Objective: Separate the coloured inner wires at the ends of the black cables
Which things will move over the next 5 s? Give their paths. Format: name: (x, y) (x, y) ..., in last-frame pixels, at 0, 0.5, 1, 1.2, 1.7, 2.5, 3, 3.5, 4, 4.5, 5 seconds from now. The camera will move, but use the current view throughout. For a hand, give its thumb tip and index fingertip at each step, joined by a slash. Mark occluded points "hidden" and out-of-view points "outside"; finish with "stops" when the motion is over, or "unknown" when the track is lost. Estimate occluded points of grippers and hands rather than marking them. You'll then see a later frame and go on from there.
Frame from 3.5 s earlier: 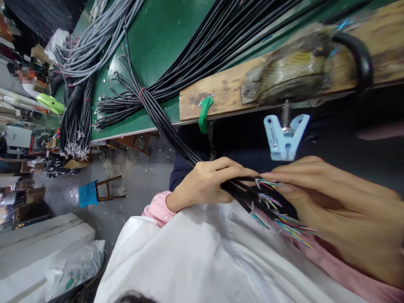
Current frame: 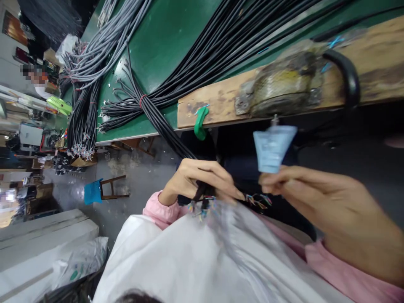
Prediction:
right hand: (265, 182)/(257, 186) (243, 189)/(244, 197) (240, 186)/(244, 190) (241, 180)/(252, 192) (243, 174)/(255, 177) (251, 174)/(269, 167) (240, 173)/(259, 164) (247, 175)/(268, 166) unknown

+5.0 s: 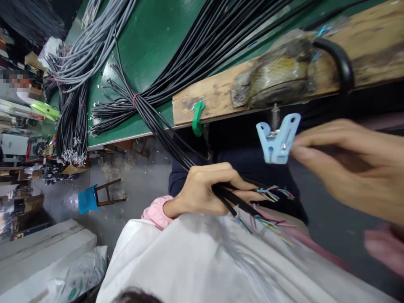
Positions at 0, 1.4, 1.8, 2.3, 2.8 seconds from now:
left hand: (290, 209)/(251, 196) (247, 189)/(234, 180) (261, 195)/(231, 184) (227, 192)/(251, 180) (245, 195)/(251, 185)
right hand: (283, 153)/(274, 159) (238, 184)/(235, 190) (264, 184)/(269, 179) (252, 189)/(251, 198) (242, 181)/(240, 188)

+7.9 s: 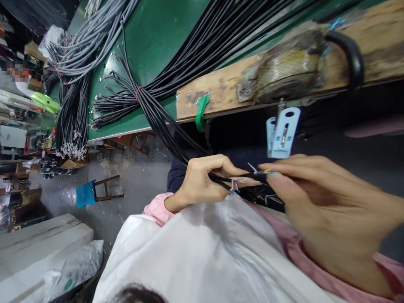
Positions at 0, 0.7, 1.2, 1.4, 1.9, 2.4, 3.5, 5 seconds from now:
left hand: (277, 206)/(238, 185) (265, 188)/(249, 186) (256, 183)/(244, 182) (248, 181)/(248, 181) (253, 183)/(250, 180) (245, 180)/(260, 163) (237, 184)/(245, 192) (299, 188)/(253, 179)

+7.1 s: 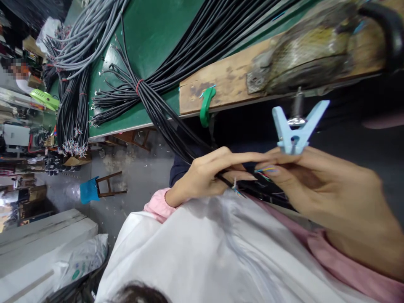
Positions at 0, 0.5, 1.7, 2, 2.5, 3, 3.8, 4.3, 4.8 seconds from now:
left hand: (252, 179)/(262, 160) (240, 194)/(254, 197) (331, 174)/(260, 173) (343, 169)/(264, 170) (277, 180)/(250, 170) (255, 179)/(240, 172) (262, 166)/(251, 163) (296, 192)/(287, 180) (262, 181)/(257, 174)
right hand: (256, 164)/(255, 171) (280, 163)/(268, 174) (316, 100)/(266, 125) (328, 98)/(262, 130) (284, 152)/(276, 157) (256, 167)/(251, 155) (265, 160)/(276, 154) (347, 171)/(332, 176) (269, 169)/(274, 181)

